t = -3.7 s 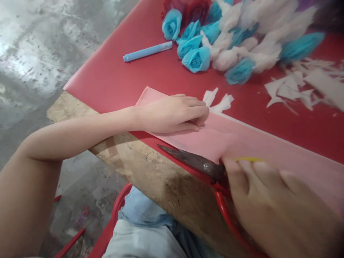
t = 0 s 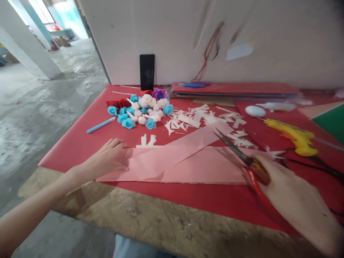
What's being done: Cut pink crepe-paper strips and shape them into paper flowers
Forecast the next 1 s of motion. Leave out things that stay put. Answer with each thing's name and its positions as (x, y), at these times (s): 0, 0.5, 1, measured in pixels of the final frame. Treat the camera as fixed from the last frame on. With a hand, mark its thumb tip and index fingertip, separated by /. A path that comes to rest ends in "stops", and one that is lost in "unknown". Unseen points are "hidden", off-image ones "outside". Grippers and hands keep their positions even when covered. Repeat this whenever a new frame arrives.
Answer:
red and yellow handled scissors: (250, 164) (217, 178) (184, 192)
left hand: (128, 165)/(129, 151) (126, 162)/(127, 162) (126, 160)/(127, 161)

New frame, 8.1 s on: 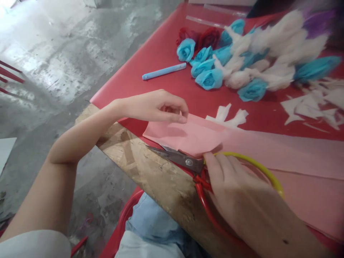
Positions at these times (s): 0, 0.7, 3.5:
red and yellow handled scissors: (200, 167) (198, 165) (189, 159)
pink crepe-paper strip: (263, 147) (269, 150) (249, 142)
left hand: (182, 121)/(183, 122) (156, 127)/(157, 128) (159, 131)/(152, 126)

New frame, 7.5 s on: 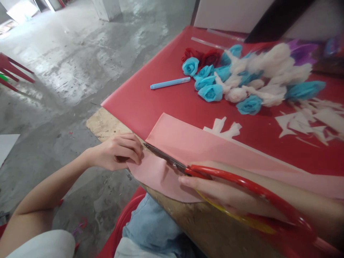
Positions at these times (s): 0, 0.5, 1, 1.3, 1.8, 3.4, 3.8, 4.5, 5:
red and yellow handled scissors: hidden (252, 174) outside outside hidden hidden hidden hidden hidden
pink crepe-paper strip: (253, 174) (206, 180) (305, 197) outside hidden hidden outside outside outside
left hand: (136, 162)/(140, 168) (136, 162)/(140, 166) (166, 153)/(175, 159) (265, 131)/(251, 139) unknown

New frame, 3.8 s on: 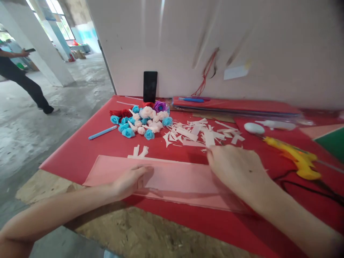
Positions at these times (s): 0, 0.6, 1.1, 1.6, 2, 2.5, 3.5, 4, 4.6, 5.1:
pink crepe-paper strip: (183, 179) (193, 181) (191, 180) (184, 179) (182, 180) (180, 172) (188, 175) (189, 171) (175, 189) (172, 180)
left hand: (155, 167)/(153, 171) (150, 164)/(154, 171) (157, 173)/(163, 176) (153, 172)/(159, 168) (150, 168)/(156, 166) (144, 162)/(150, 160) (146, 162)/(152, 157) (143, 160)/(148, 156) (184, 162)/(179, 166) (198, 151)/(184, 156)
right hand: (219, 146)/(215, 151) (176, 187)/(165, 172) (168, 191)/(158, 174) (201, 164)/(202, 153) (215, 171)/(220, 157) (218, 173)/(220, 170) (217, 179)/(218, 175) unknown

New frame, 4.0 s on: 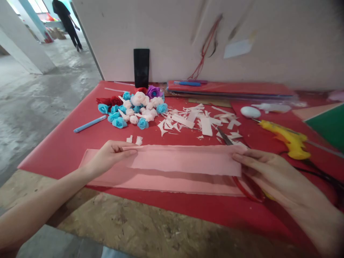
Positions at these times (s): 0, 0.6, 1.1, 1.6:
pink crepe-paper strip: (185, 160) (171, 181) (168, 172) (172, 160)
left hand: (136, 152)/(141, 147) (181, 152)/(176, 156) (196, 139)/(181, 145) (192, 127)/(164, 128)

